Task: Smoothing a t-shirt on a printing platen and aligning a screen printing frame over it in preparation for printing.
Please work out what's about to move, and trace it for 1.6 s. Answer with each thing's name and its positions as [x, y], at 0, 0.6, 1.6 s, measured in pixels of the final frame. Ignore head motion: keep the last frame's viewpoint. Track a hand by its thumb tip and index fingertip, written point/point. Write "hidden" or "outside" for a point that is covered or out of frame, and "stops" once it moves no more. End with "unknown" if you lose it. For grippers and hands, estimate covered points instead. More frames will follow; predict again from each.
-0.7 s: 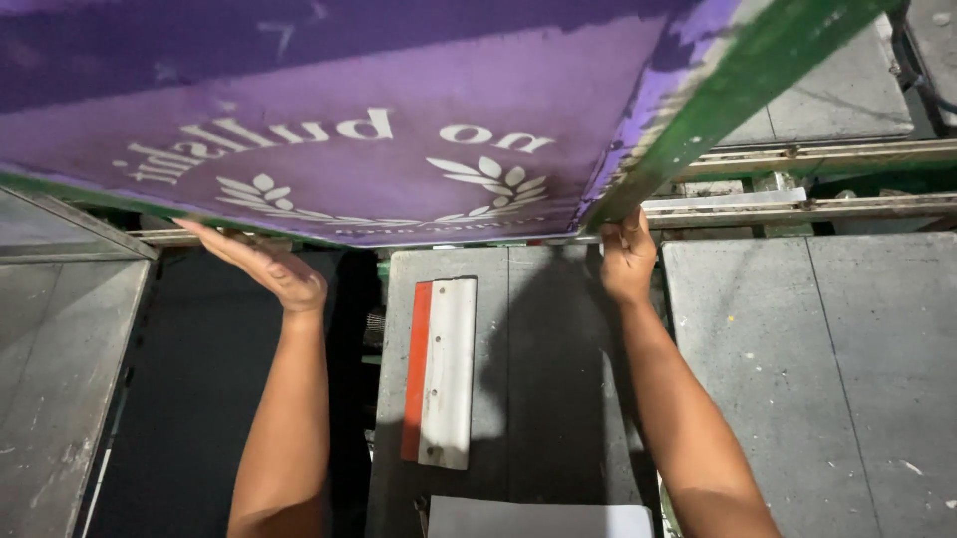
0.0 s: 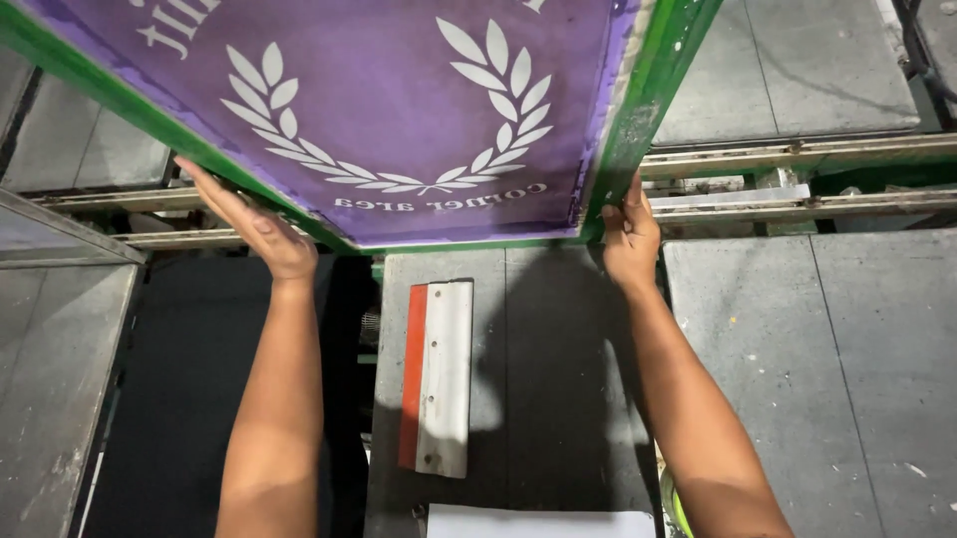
green-framed purple printing screen: [404, 105] [411, 100] [433, 102]
left hand: [252, 223]/[183, 160] [258, 207]/[204, 160] [283, 210]/[256, 177]

